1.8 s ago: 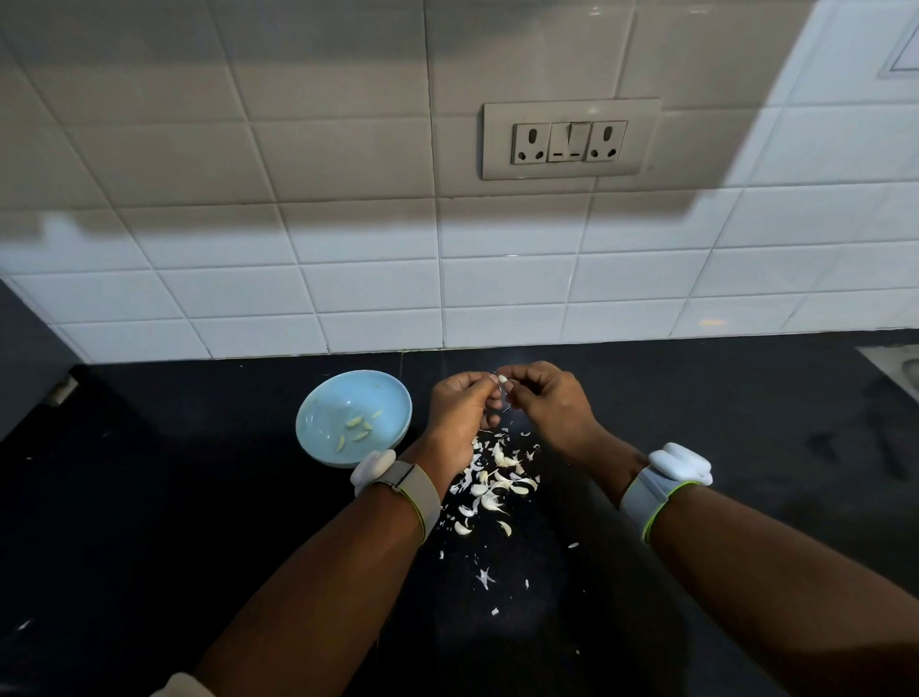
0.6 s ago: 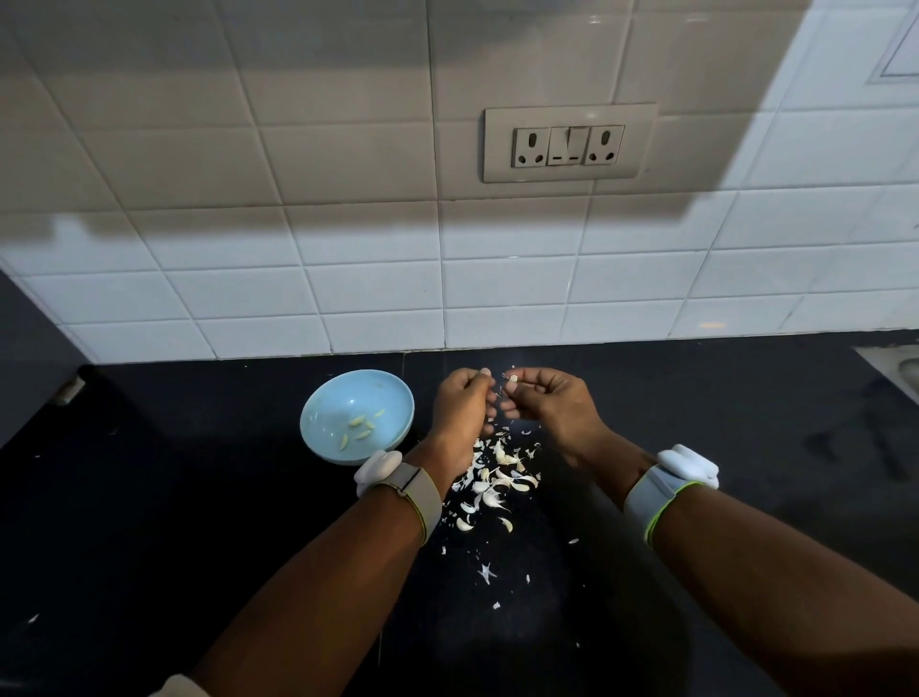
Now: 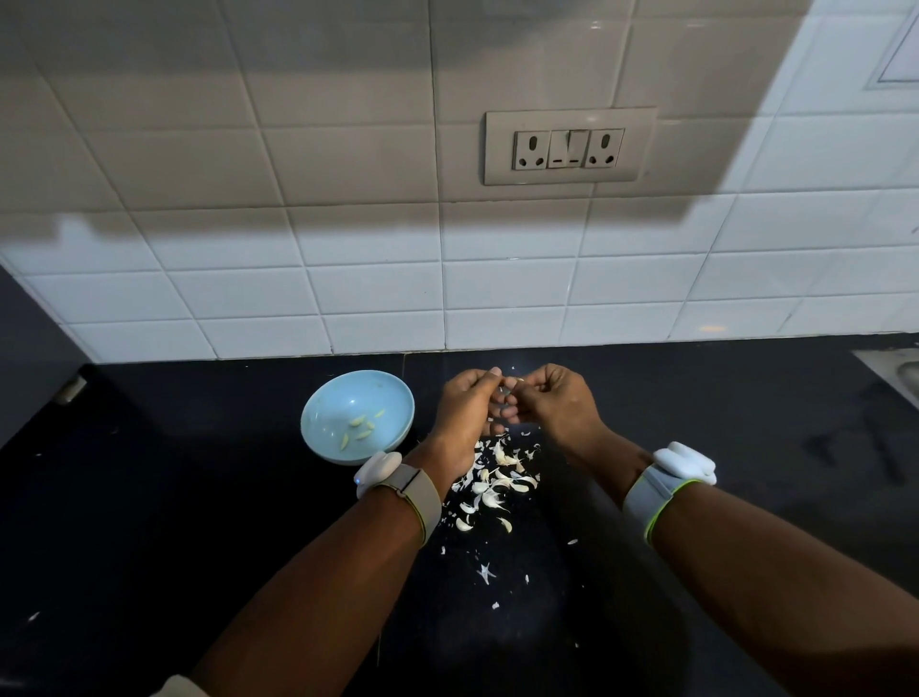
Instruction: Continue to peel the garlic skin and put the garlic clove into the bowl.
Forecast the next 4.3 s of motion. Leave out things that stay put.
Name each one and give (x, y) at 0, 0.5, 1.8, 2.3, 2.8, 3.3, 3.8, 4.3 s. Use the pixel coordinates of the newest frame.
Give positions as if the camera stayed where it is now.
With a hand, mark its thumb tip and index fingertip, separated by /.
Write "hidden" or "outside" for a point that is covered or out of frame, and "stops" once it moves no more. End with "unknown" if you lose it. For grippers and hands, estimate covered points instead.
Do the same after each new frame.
small garlic clove: (518, 382) (522, 386) (506, 372) (502, 371) (504, 366) (507, 372) (505, 375) (514, 371)
right hand: (509, 383)/(516, 392) (529, 362)/(519, 400) (508, 374)/(506, 372) (508, 369)/(501, 368) (510, 370)/(504, 364) (512, 372)/(508, 371) (511, 377)/(508, 374) (522, 370)/(512, 372)

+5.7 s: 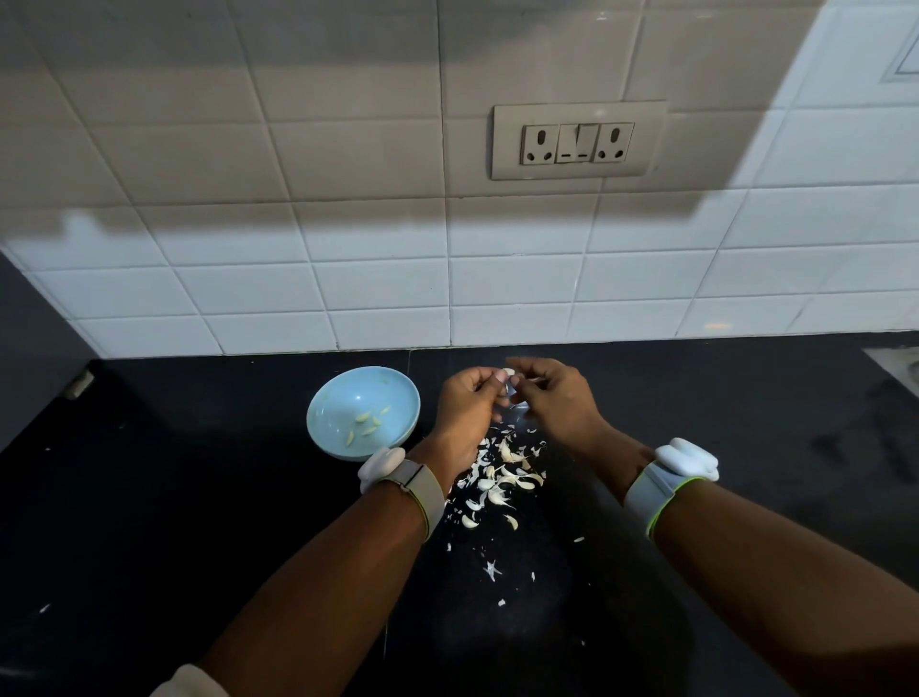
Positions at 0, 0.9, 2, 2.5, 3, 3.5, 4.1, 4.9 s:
small garlic clove: (508, 374) (535, 370) (416, 396) hidden hidden hidden hidden hidden
left hand: (500, 376)/(510, 380) (521, 403)/(497, 424) (462, 444)/(468, 449) (456, 444)/(446, 458) (489, 489)/(485, 477) (487, 459)/(477, 470) (492, 447)/(474, 470) (494, 468)/(480, 466)
right hand: (513, 378)/(506, 365) (535, 367)/(547, 377) (420, 395)/(412, 395) (443, 377)/(455, 400) (513, 468)/(499, 467) (524, 450)/(513, 444) (539, 428)/(538, 437) (540, 436)/(539, 445)

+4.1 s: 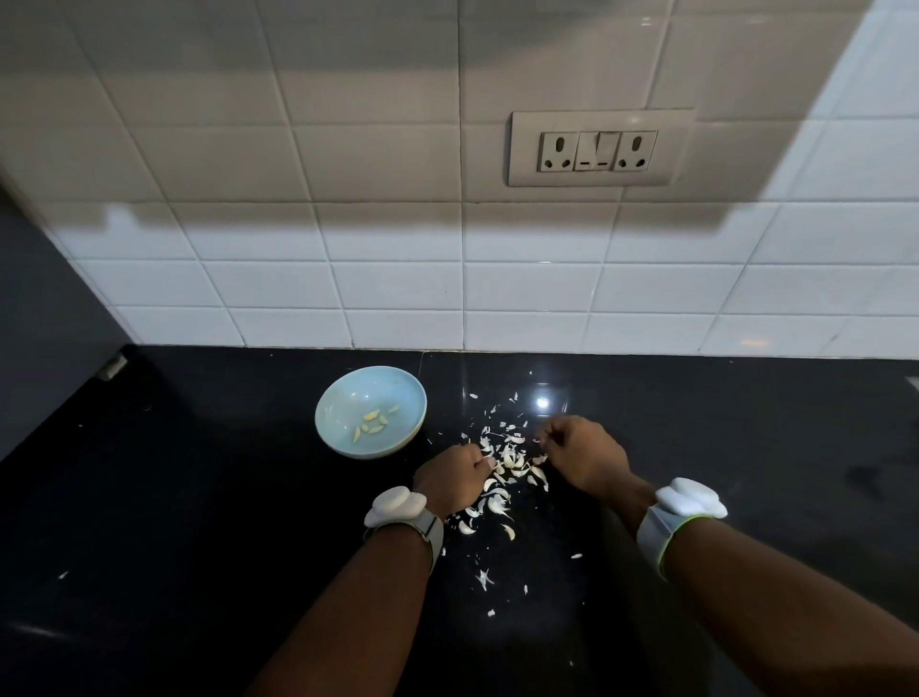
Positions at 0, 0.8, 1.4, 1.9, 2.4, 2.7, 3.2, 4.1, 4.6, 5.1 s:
plump garlic clove: hidden hidden hidden hidden hidden hidden (522, 448) (521, 418) (513, 417) (528, 413)
left hand: (495, 455)/(475, 476) (496, 475)/(482, 473) (492, 473)/(481, 468) (492, 447)/(474, 461) (493, 413)/(488, 410) (505, 422)/(482, 448) (507, 454)/(483, 464) (516, 415)/(518, 422) (506, 408)/(517, 424) (500, 420)/(507, 436)
right hand: (544, 439)/(541, 447) (545, 446)/(542, 455) (563, 455)/(564, 454) (566, 459)/(562, 449) (568, 460)/(565, 454) (569, 462)/(562, 462) (522, 451)/(524, 450) (524, 425)/(518, 420) (516, 422)/(508, 417) (528, 416)/(529, 417)

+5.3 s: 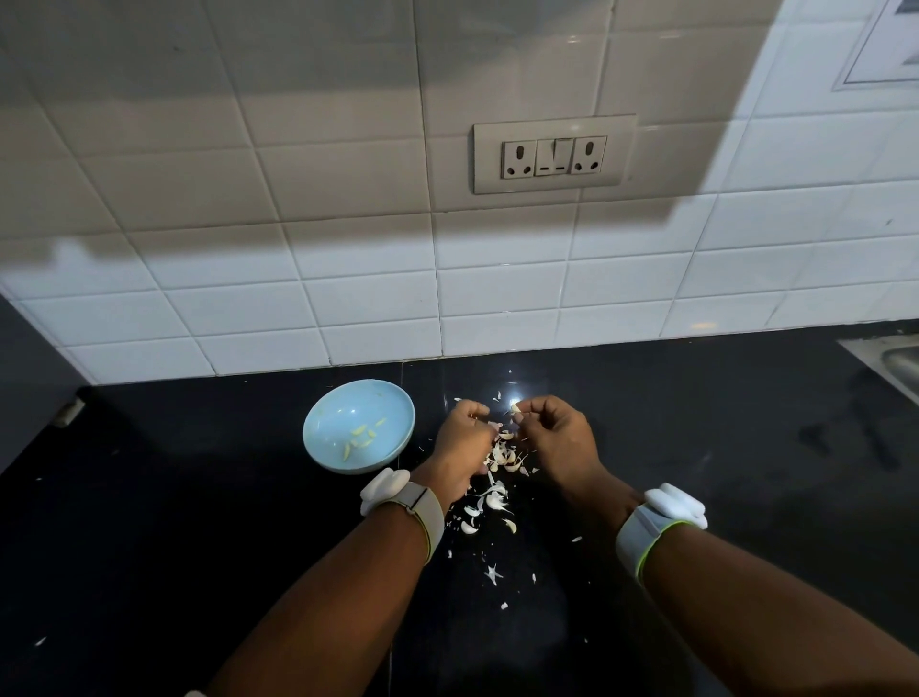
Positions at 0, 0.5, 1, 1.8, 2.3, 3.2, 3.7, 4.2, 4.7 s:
left hand: (492, 419)/(496, 421) (501, 414)/(508, 420) (500, 414)/(509, 419) (491, 413)/(500, 419) (482, 427)/(488, 434) (500, 412)/(505, 413) (499, 407)/(505, 407) (497, 402)/(504, 403) (502, 408)/(511, 409)
right hand: (518, 417)/(517, 414) (516, 413)/(512, 413) (514, 409)/(503, 418) (507, 414)/(500, 411) (518, 412)/(510, 405) (514, 402)/(504, 406) (513, 394)/(503, 406) (514, 394)/(502, 402) (511, 399)/(504, 410)

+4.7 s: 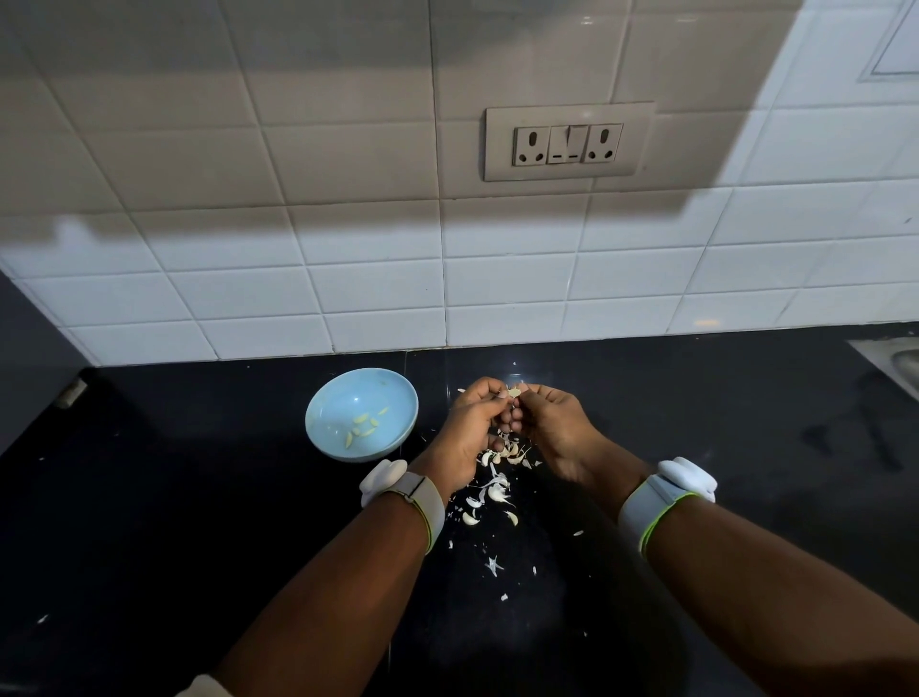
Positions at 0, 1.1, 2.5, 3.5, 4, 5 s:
plump garlic clove: (514, 392) (514, 390) (527, 374) (517, 386) stops
left hand: (507, 400)/(516, 401) (499, 381)/(508, 400) (497, 398)/(498, 404) (512, 385)/(519, 398) (494, 384)/(503, 392) (518, 381)/(514, 390)
right hand: (516, 391)/(509, 402) (519, 393)/(509, 384) (528, 377)/(526, 375) (525, 391)/(512, 386) (522, 388)/(512, 383) (526, 389)/(520, 389)

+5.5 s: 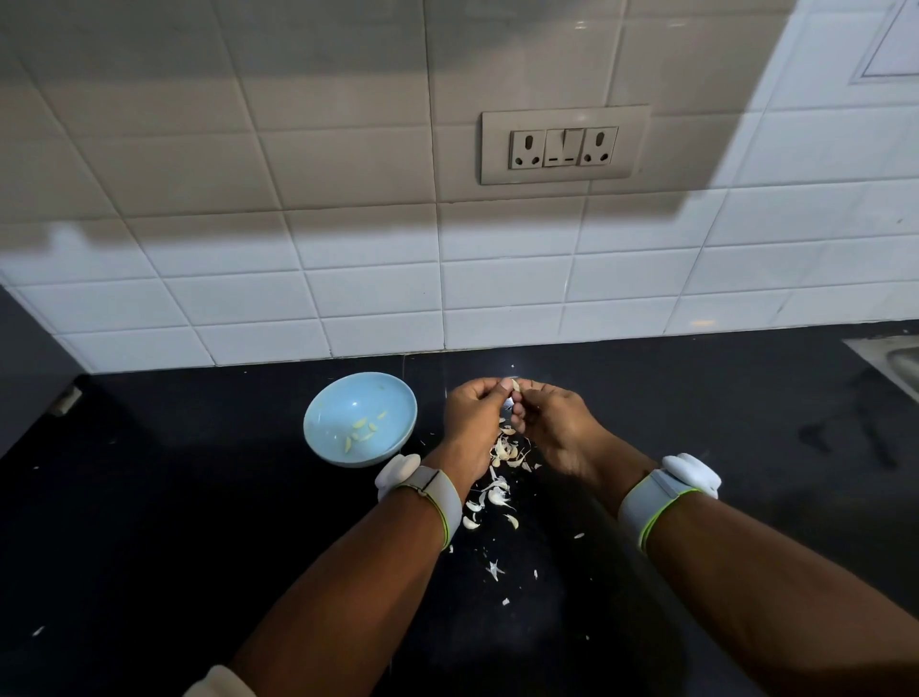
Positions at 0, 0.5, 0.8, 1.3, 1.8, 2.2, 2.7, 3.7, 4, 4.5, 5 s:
plump garlic clove: (514, 385) (516, 377) (524, 376) (513, 377) (520, 383) (524, 388) (515, 382) (513, 388) (496, 389) (490, 379) (449, 402)
left hand: (506, 384)/(514, 392) (500, 381)/(512, 390) (504, 385)/(506, 388) (513, 377)/(515, 386) (514, 381)/(515, 386) (522, 387)/(516, 397) (504, 378)/(509, 390) (510, 383)/(509, 394) (490, 389)/(498, 395) (438, 395)/(455, 421) (438, 403)/(450, 429)
right hand: (519, 392)/(508, 387) (521, 382)/(511, 384) (529, 380)/(525, 381) (520, 385)/(516, 383) (528, 376)/(529, 407) (538, 380)/(549, 412) (547, 391)/(542, 394) (522, 386)/(510, 381) (504, 388)/(491, 386) (493, 376)/(496, 381) (448, 400)/(445, 403)

